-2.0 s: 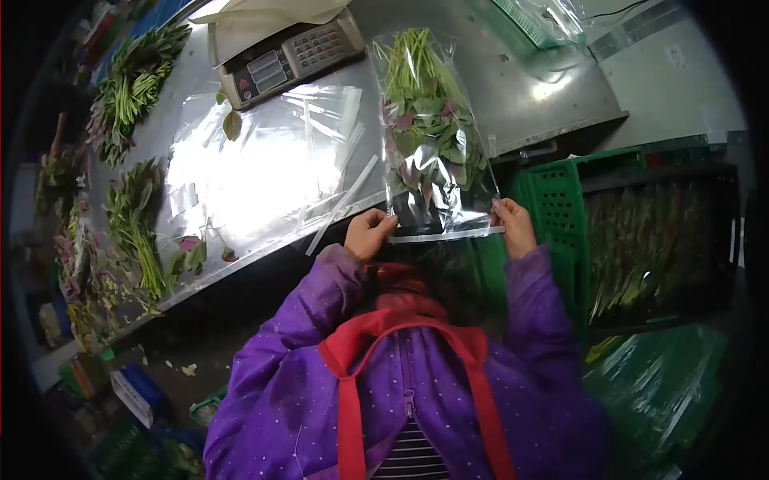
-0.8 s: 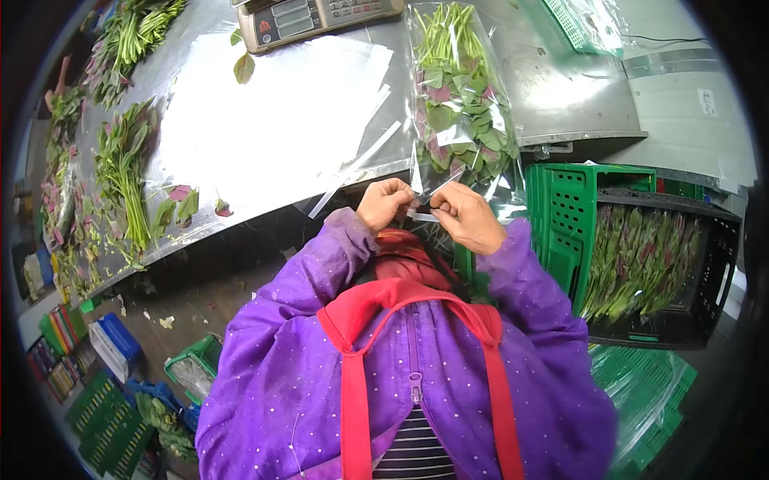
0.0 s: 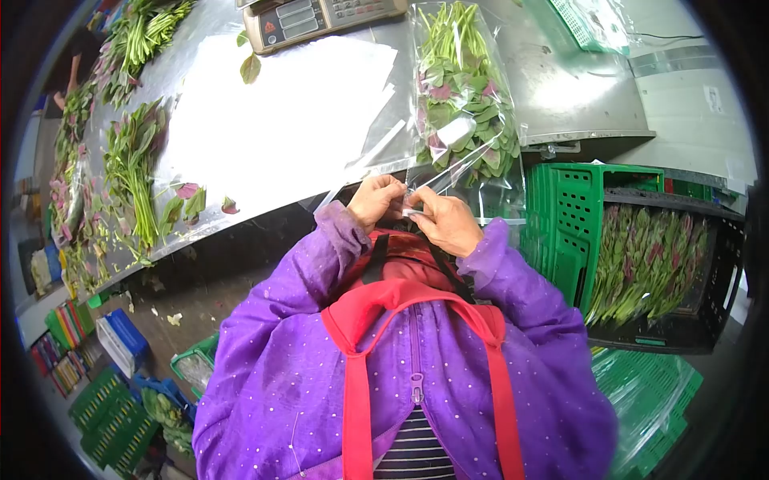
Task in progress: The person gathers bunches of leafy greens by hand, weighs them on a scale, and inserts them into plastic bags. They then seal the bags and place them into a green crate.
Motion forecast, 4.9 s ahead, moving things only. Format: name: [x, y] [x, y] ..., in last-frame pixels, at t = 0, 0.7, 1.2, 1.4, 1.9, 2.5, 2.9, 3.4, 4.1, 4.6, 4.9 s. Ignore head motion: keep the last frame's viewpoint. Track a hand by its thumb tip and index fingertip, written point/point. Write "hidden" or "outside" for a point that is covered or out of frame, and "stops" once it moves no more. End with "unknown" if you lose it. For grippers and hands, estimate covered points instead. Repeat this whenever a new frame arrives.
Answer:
clear bag of leafy greens: [464, 106] [460, 106] [466, 104] [466, 104] [468, 103] [471, 99] [554, 7] outside [460, 131] [455, 126] [484, 81]
left hand: [402, 185]/[403, 192] [395, 183]/[397, 190] [405, 185]/[416, 172] [402, 185]/[406, 178] [393, 187]/[391, 185] [385, 178]/[387, 177] outside unknown
right hand: [415, 216]/[418, 206] [488, 294]/[486, 279] [522, 163]/[512, 173] [528, 168]/[522, 177] [525, 178]/[522, 182] [527, 189]/[521, 176] [677, 56]/[642, 34] unknown

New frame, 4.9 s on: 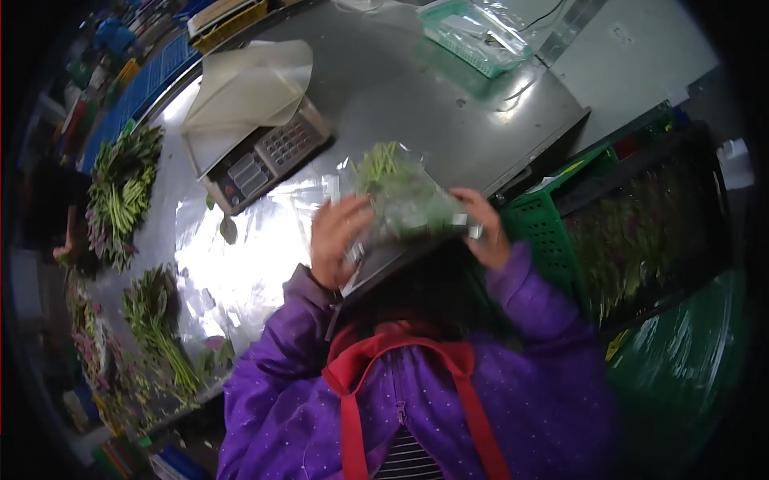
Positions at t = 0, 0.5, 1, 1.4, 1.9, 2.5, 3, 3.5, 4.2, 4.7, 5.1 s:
clear bag of leafy greens: [402, 202] [391, 217] [543, 163] [703, 205] [675, 197] hidden hidden hidden hidden hidden hidden
smaller bunch of leafy greens: [159, 326] [159, 326] [159, 326] [159, 326] [159, 326] [159, 326] [155, 321] [152, 320] [134, 356] [113, 339] [211, 339]
left hand: [370, 241]/[371, 212] [358, 125]/[362, 139] [479, 87]/[486, 89] [689, 176]/[685, 176] [656, 189]/[651, 191] [298, 263]/[284, 261] [181, 359]/[165, 354] [169, 359]/[164, 354] [147, 377]/[143, 373] [127, 370]/[129, 364] [203, 385]/[206, 367]
right hand: [455, 226]/[452, 202] [453, 240]/[414, 233] [579, 213]/[571, 196] [720, 231]/[717, 225] [705, 212]/[707, 206] [635, 143]/[629, 138] [261, 256]/[264, 253] [248, 259]/[250, 257] [230, 311]/[232, 308] [205, 326]/[208, 317] [264, 291]/[260, 277]

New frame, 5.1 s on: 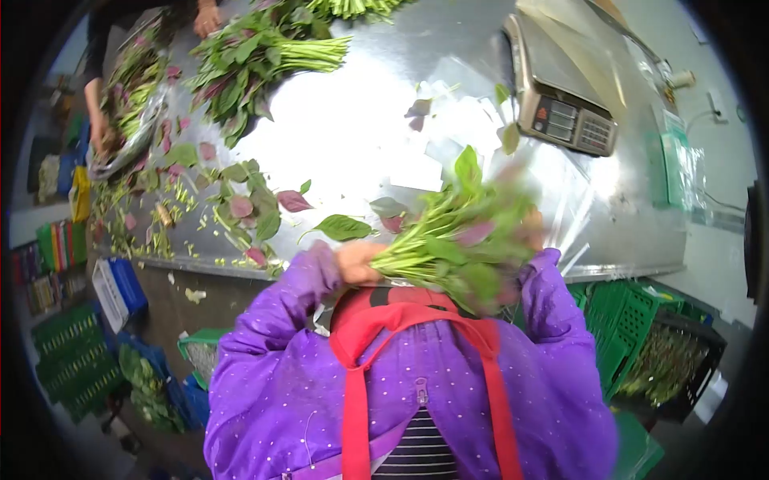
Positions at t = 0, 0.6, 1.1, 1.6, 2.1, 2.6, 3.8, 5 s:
smaller bunch of leafy greens: [457, 238] [115, 198] [234, 254] [87, 207] [135, 199] [190, 113] [183, 145] [155, 190]
larger bunch of leafy greens: [262, 60] [262, 60] [262, 60] [262, 60] [262, 60] [256, 55] [238, 64] [234, 112]
left hand: [377, 278]/[395, 256] [142, 246]/[138, 233] [222, 274]/[225, 260] [91, 239]/[88, 232] [146, 209]/[149, 205] [273, 112]/[266, 113] [268, 103]/[269, 102] [249, 164]/[249, 158]
right hand: [507, 221]/[512, 206] [508, 218]/[514, 207] [510, 213]/[518, 208] [517, 214]/[523, 212] [375, 89]/[378, 89] [302, 57]/[314, 41] [267, 101]/[268, 95] [244, 162]/[244, 159]

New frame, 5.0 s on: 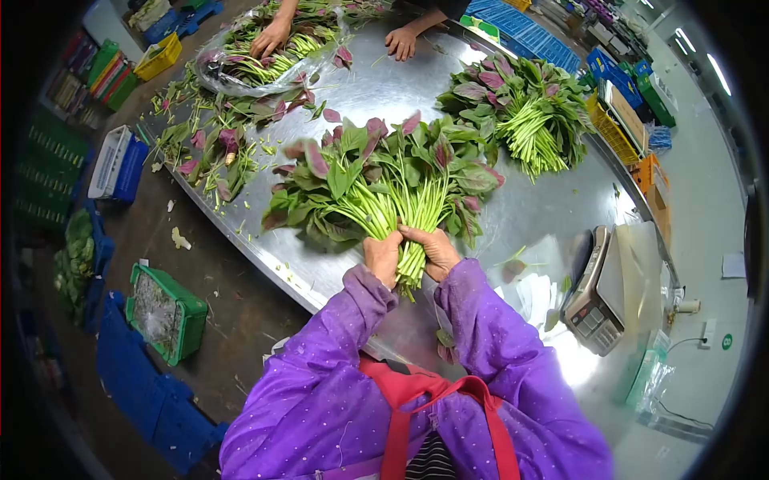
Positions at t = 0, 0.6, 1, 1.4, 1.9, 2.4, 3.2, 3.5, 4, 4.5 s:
smaller bunch of leafy greens: [342, 192] [313, 228] [320, 262] [338, 203] [363, 217] [370, 215] [371, 221] [401, 242] [490, 302] [445, 268]
larger bunch of leafy greens: [430, 182] [506, 146] [456, 221] [510, 210] [569, 257] [705, 264] [616, 253] [624, 266] [621, 274] [621, 274]
left hand: [401, 230]/[400, 222] [335, 274]/[339, 262] [356, 334]/[362, 316] [346, 287]/[349, 273] [361, 292]/[356, 288] [351, 285]/[342, 271] [351, 282]/[344, 271] [371, 286]/[365, 282] [445, 339]/[443, 325] [389, 326]/[389, 313]
right hand: [405, 228]/[400, 221] [517, 186]/[512, 188] [479, 272]/[470, 264] [506, 270]/[497, 267] [594, 319]/[590, 307] [685, 283]/[688, 284] [621, 306]/[626, 302] [627, 313]/[638, 301] [448, 328]/[440, 326] [465, 338]/[453, 330]

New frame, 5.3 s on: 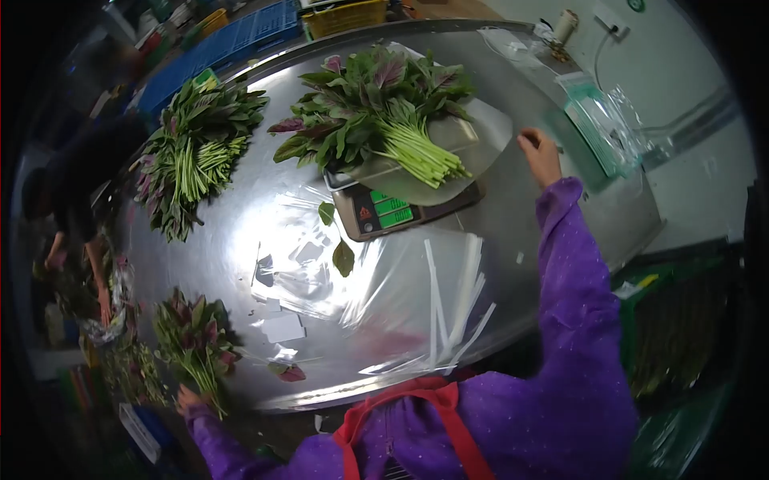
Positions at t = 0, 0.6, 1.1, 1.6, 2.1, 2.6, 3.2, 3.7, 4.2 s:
larger bunch of leafy greens: [384, 118] [384, 118] [382, 113] [382, 111] [384, 110] [381, 119] [449, 207] [471, 294] [474, 326]
translucent plastic wrapping sheet: [439, 146] [430, 149] [424, 135] [424, 135] [424, 135] [438, 144] [457, 303] [454, 354] [442, 342]
left hand: [207, 396]/[178, 384] [351, 169]/[348, 186] [318, 120]/[313, 128] [310, 121]/[306, 120] [278, 110]/[268, 110] [364, 168]/[378, 183] [379, 248]/[386, 245] [409, 307]/[422, 291] [445, 381]/[449, 354]
right hand: [519, 136]/[523, 133] [491, 105]/[489, 101] [420, 157]/[414, 146] [411, 166]/[407, 158] [413, 164]/[409, 159] [484, 107]/[484, 114] [500, 318]/[498, 311] [463, 374]/[461, 376] [468, 322]/[449, 292]

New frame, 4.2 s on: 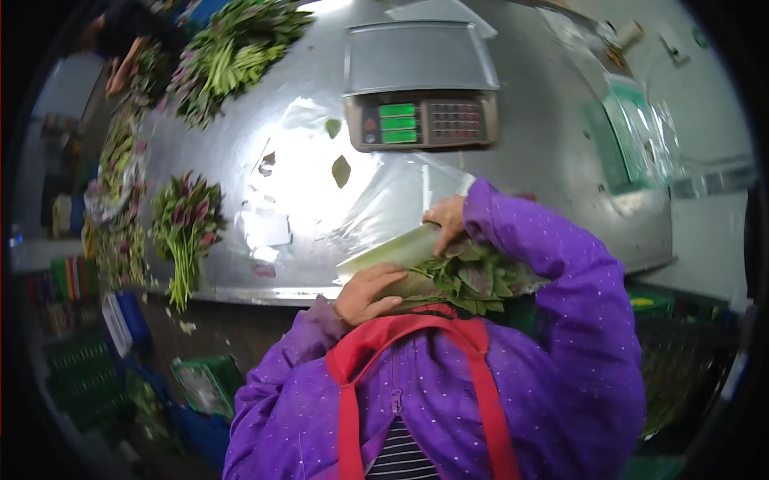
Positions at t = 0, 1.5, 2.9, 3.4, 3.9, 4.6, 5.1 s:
larger bunch of leafy greens: [447, 266] [440, 261] [438, 257] [436, 259] [485, 276] [488, 278] [481, 280]
translucent plastic wrapping sheet: [402, 258] [424, 242] [422, 243] [424, 245] [468, 255] [468, 263] [457, 262]
empty clear plastic bag: [367, 204] [367, 204] [367, 204] [367, 204] [356, 218] [342, 210] [339, 210]
loose purple-green leaf: [268, 160] [268, 160] [281, 134] hidden hidden hidden hidden
left hand: [394, 301]/[406, 273] [337, 134]/[330, 124] [265, 144]/[260, 144] [112, 196]/[101, 203] [377, 255]/[368, 217] [375, 230]/[366, 221] [369, 225]/[364, 222]
right hand: [439, 254]/[430, 222] [447, 274]/[448, 249] [444, 272]/[446, 252] [450, 273]/[449, 253] [491, 273]/[489, 256] [488, 268]/[480, 247] [478, 269]/[473, 249]

